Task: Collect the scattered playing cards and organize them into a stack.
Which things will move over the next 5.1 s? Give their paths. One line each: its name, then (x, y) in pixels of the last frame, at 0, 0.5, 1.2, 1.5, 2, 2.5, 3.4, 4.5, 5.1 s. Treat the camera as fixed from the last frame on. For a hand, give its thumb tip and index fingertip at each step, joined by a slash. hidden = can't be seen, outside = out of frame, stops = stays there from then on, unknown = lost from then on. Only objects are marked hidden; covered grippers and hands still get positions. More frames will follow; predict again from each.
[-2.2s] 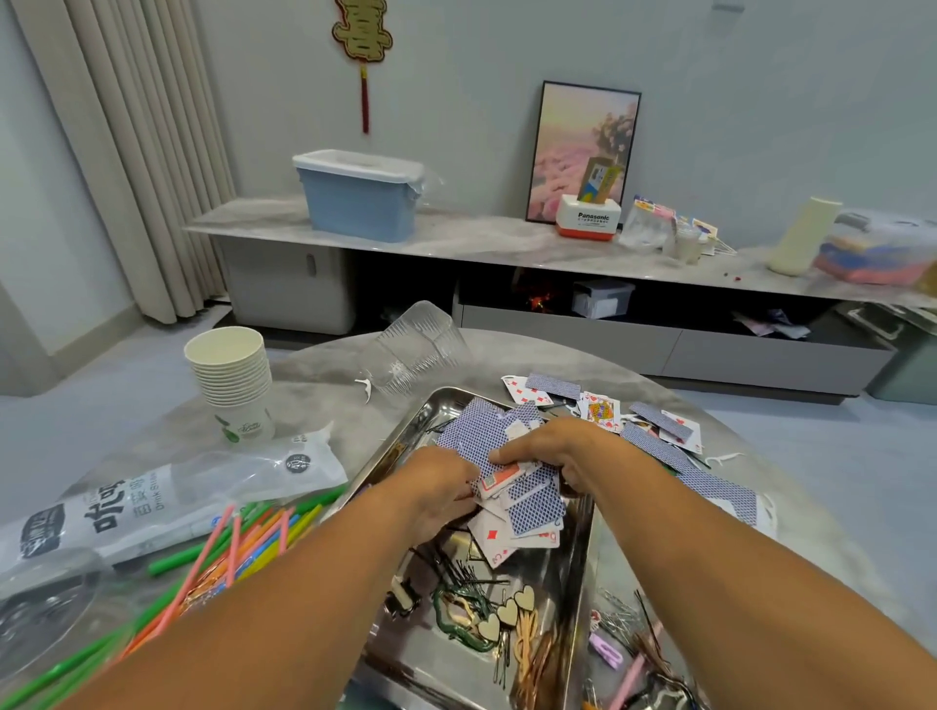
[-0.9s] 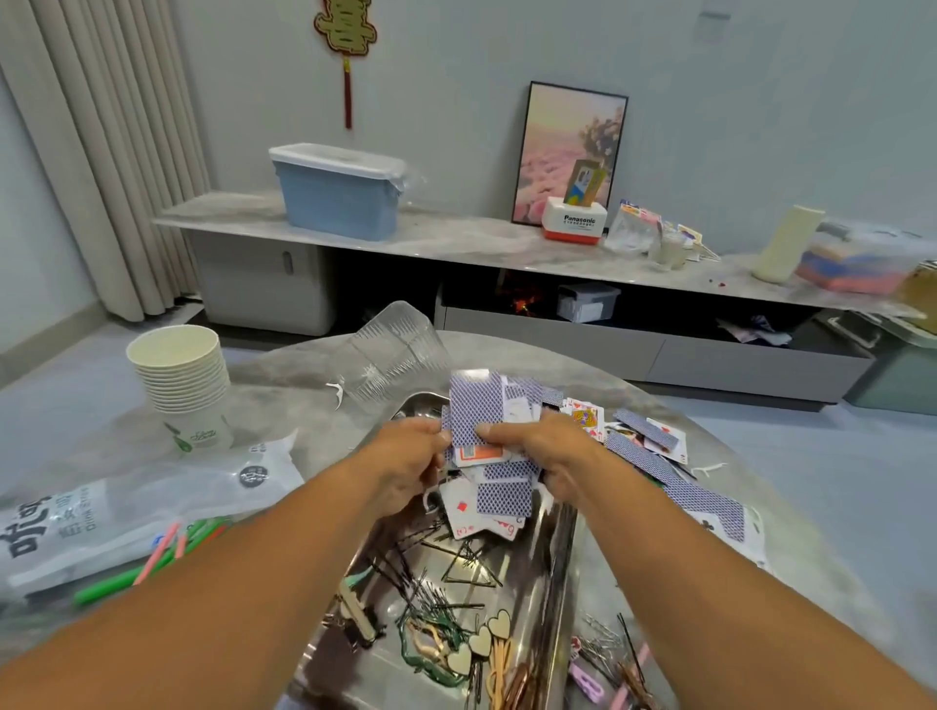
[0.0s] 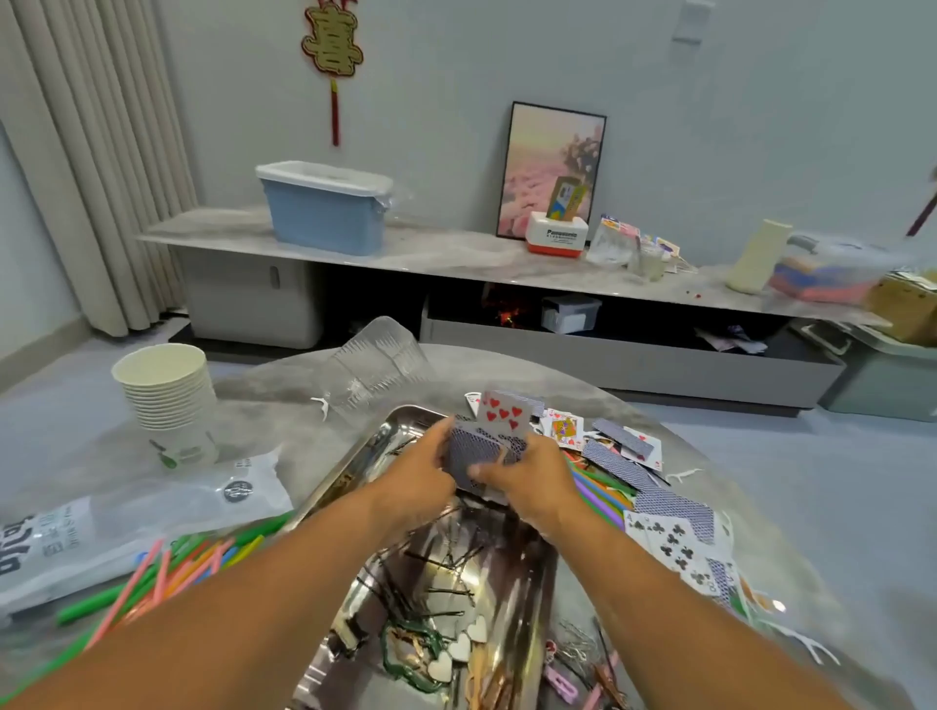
bunch of blue-backed playing cards: (488, 445) (576, 420) (651, 547) (648, 555) (650, 552) (675, 511) (624, 438) (517, 410) (498, 398)
loose pile of playing cards: (679, 542) (679, 542) (679, 542) (720, 625) (716, 629) (742, 593) hidden hidden hidden
two of hearts playing card: hidden hidden hidden hidden hidden hidden hidden (639, 435) (650, 513)
blue-backed playing card: hidden hidden hidden hidden hidden hidden hidden (619, 484) (611, 465)
left hand: (455, 490)/(474, 422) (565, 429)/(585, 431) (634, 543)/(650, 540) (624, 543)/(641, 544) (638, 548)/(635, 547) (632, 507)/(638, 495) (622, 435)/(617, 432) (518, 402)/(506, 409) (498, 383)/(481, 394)
right hand: (466, 473)/(476, 448) (564, 411)/(559, 422) (674, 507)/(702, 539) (658, 510)/(679, 526) (652, 515)/(679, 531) (678, 526)/(675, 505) (631, 434)/(611, 434) (641, 424)/(649, 415) (622, 486)/(611, 444)

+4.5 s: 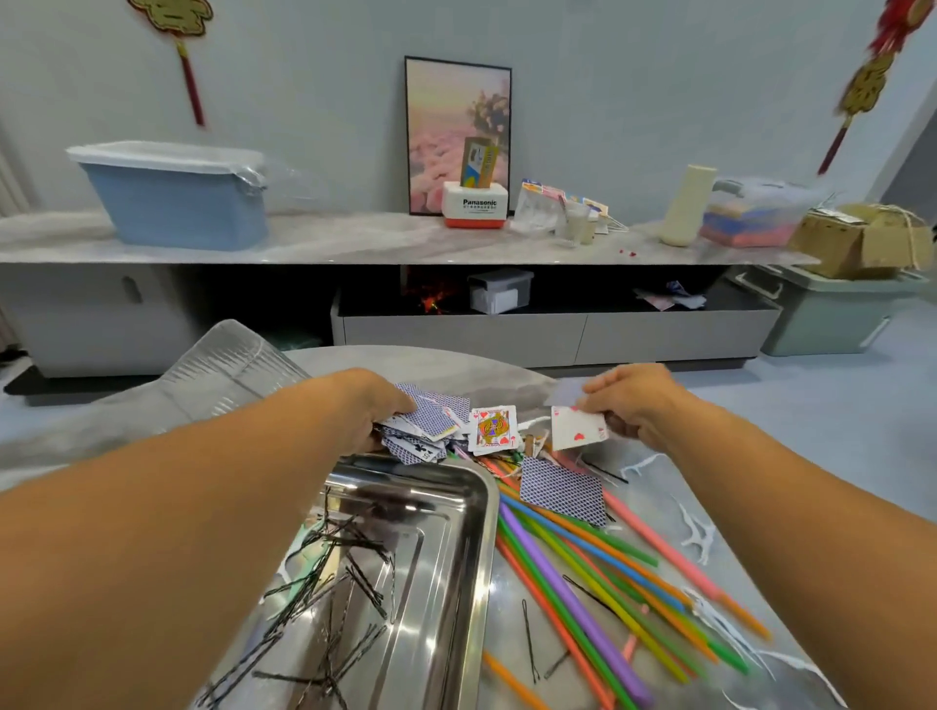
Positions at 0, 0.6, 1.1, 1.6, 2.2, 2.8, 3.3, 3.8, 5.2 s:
bunch of blue-backed playing cards: (422, 420) (396, 408) (382, 383) (371, 374) (434, 341) (442, 564) hidden hidden hidden
two of hearts playing card: (578, 426) (602, 527) (532, 439) (517, 448) (479, 361) hidden hidden hidden hidden
blue-backed playing card: (562, 490) (550, 468) (517, 394) (497, 388) (475, 288) hidden hidden hidden hidden
left hand: (421, 410)/(408, 421) (395, 389)/(372, 406) (378, 380)/(366, 388) (366, 368)/(365, 377) (417, 339)/(431, 349) (452, 625)/(416, 545) unknown
right hand: (580, 412)/(587, 399) (563, 499)/(546, 444) (517, 420)/(528, 380) (489, 421)/(513, 399) (456, 330)/(499, 289) (389, 626)/(479, 390) unknown

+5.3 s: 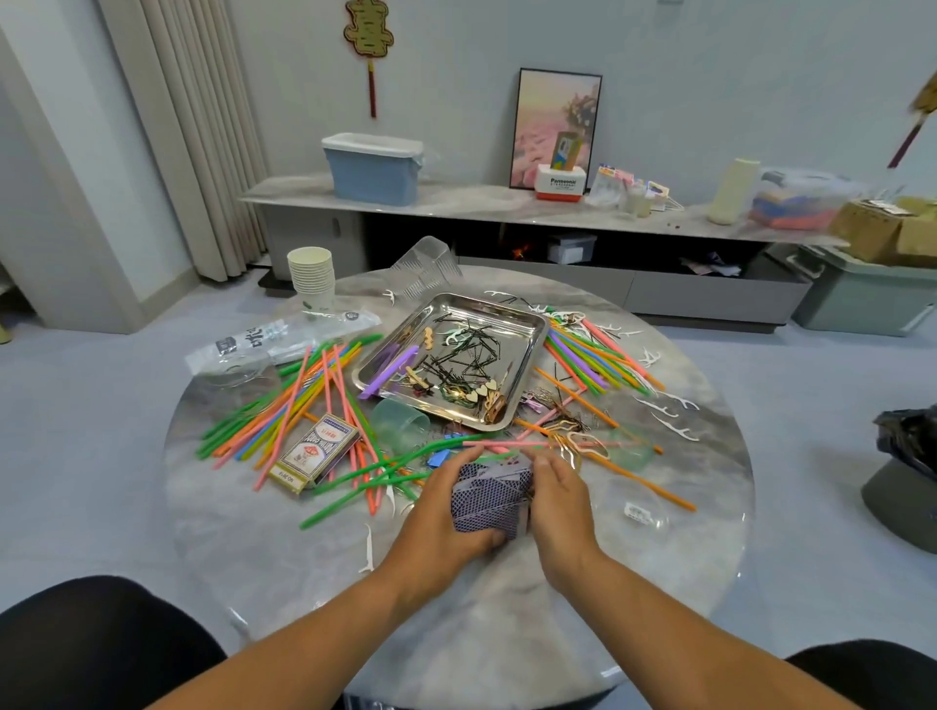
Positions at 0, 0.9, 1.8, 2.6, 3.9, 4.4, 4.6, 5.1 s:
left hand: (505, 536)/(485, 450) (495, 525)/(491, 460) (486, 520)/(490, 478) (502, 526)/(488, 452) (508, 526)/(498, 457) (511, 529)/(498, 450) (508, 527)/(491, 437) (502, 525)/(482, 445)
right hand: (536, 460)/(511, 455) (533, 454)/(506, 487) (551, 491)/(532, 457) (534, 474)/(528, 451) (494, 454)/(500, 461) (551, 449)/(533, 473) (494, 465)/(486, 462) (501, 458)/(497, 462)

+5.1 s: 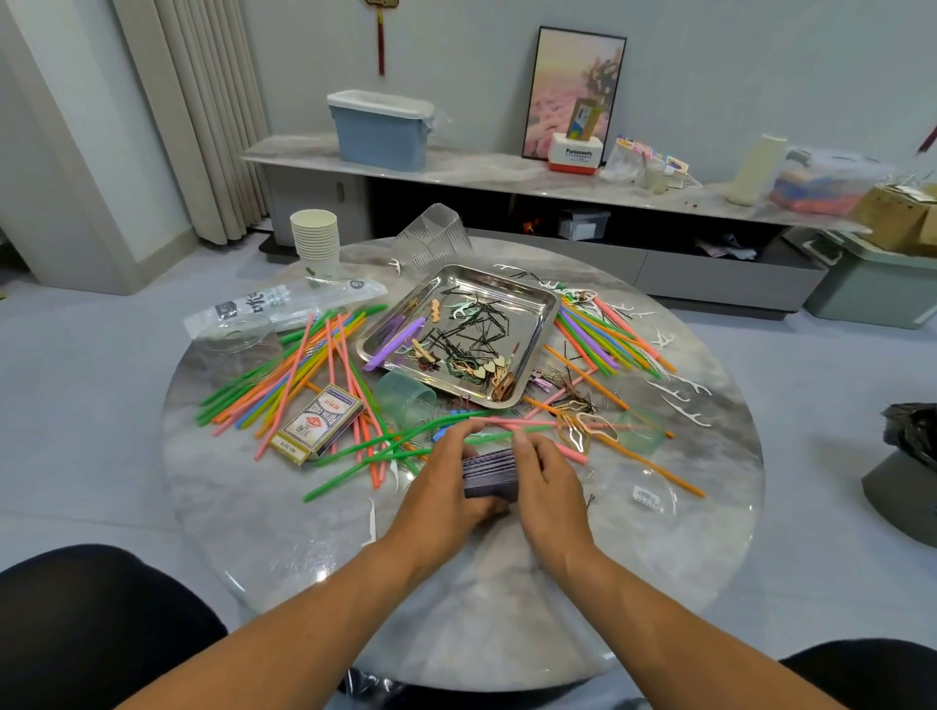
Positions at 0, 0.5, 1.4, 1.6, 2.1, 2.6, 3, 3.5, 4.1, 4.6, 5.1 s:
bunch of blue-backed playing cards: (490, 474) (486, 435) (535, 410) (555, 382) (545, 369) (478, 346) (465, 371) (441, 381) (453, 385) (452, 383) (447, 398)
playing card box: (318, 425) (318, 425) (340, 406) (375, 373) (482, 494) (460, 488) stops
few playing cards with seven of clubs: hidden hidden hidden hidden hidden hidden (505, 364) (477, 370) (516, 386) (519, 385) (528, 417)
left hand: (509, 505)/(491, 422) (502, 455)/(485, 436) (345, 430)/(330, 381) (391, 403)/(382, 345) (534, 482)/(500, 372) (504, 347)/(507, 345) (476, 375)/(487, 367) (474, 394)/(480, 378) (489, 393)/(486, 372) (486, 366)/(489, 363) (462, 395)/(448, 385)
right hand: (510, 436)/(505, 440) (490, 429)/(513, 393) (530, 411)/(542, 400) (553, 381)/(560, 370) (545, 367)/(525, 376) (485, 364)/(511, 381) (509, 372)/(518, 388) (464, 382)/(491, 403) (509, 383)/(506, 381) (513, 383)/(499, 380) (534, 410)/(528, 419)

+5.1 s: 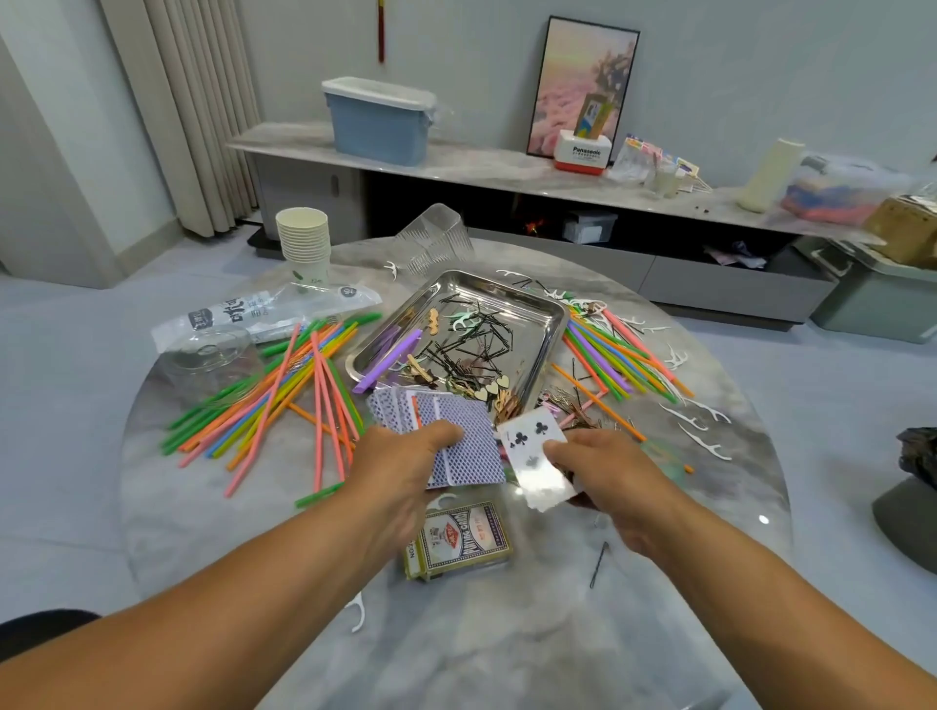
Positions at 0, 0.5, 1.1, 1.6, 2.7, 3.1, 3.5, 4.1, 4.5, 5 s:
bunch of blue-backed playing cards: (447, 436) (482, 456) (454, 447) (446, 449) (457, 457) (460, 458) (471, 452) (464, 453) (466, 459) (464, 461)
few playing cards with seven of clubs: (537, 457) (548, 540) (548, 540) (548, 540) hidden hidden hidden hidden hidden hidden
few playing cards with four of diamonds: hidden hidden (536, 437) (550, 455) (546, 551) (546, 551) hidden hidden hidden hidden
few playing cards with queen of clubs: hidden hidden hidden hidden (502, 462) (551, 455) (547, 547) stops
few playing cards with eight of diamonds: hidden hidden hidden hidden hidden hidden hidden (536, 444) (504, 442) (503, 459)
left hand: (465, 434)/(449, 419) (514, 459)/(505, 447) (499, 443)/(488, 435) (482, 435)/(472, 438) (496, 453)/(493, 440) (482, 423)/(496, 434) (494, 457)/(487, 443) (494, 465)/(488, 442) (506, 478)/(506, 448) (504, 463)/(504, 446)
right hand: (545, 450)/(538, 458) (509, 454)/(518, 463) (545, 455)/(520, 427) (552, 458)/(572, 402) (509, 445)/(491, 454) (541, 452)/(555, 419) (556, 460)/(560, 447) (549, 436)/(547, 464) (517, 443)/(516, 471) (508, 440)/(507, 426)

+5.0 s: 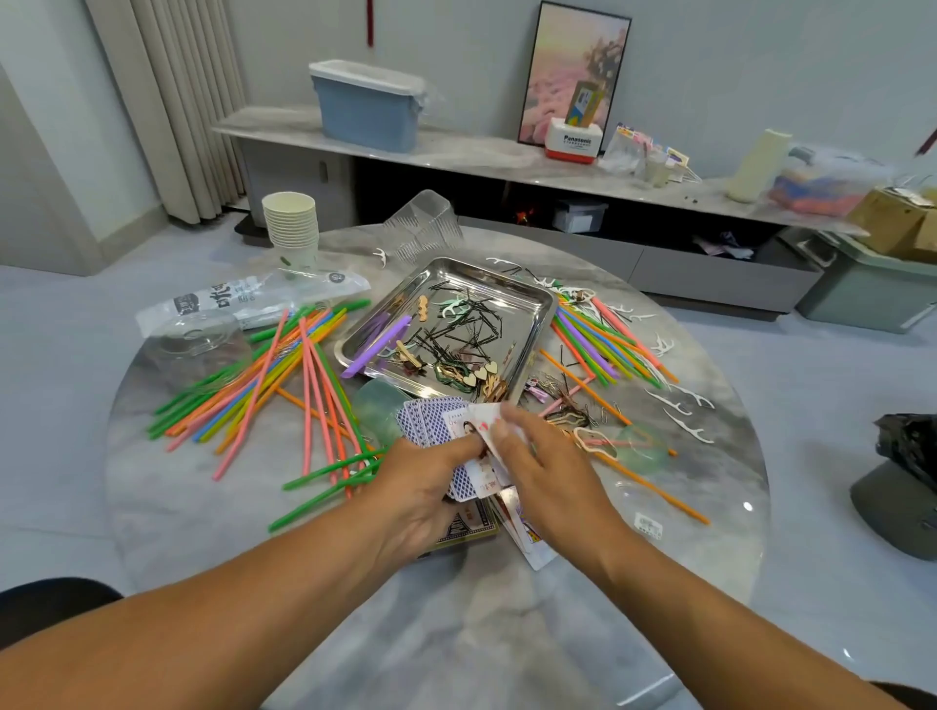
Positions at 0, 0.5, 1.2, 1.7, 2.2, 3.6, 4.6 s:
few playing cards with eight of diamonds: (489, 439) (537, 433) (535, 526) (535, 526) (535, 526) hidden hidden
few playing cards with joker: hidden hidden (522, 435) (540, 430) (505, 452) (535, 521) hidden
few playing cards with queen of hearts: hidden hidden hidden hidden hidden (487, 437) (545, 510)
left hand: (490, 443)/(491, 428) (471, 432)/(460, 419) (480, 438)/(489, 420) (492, 451)/(482, 420) (481, 435)/(492, 421) (473, 415)/(494, 420) (468, 424)/(468, 419)
right hand: (494, 421)/(493, 408) (543, 429)/(549, 402) (515, 431)/(517, 433) (541, 414)/(560, 433) (498, 450)/(521, 405) (489, 435)/(505, 428) (547, 428)/(549, 435)

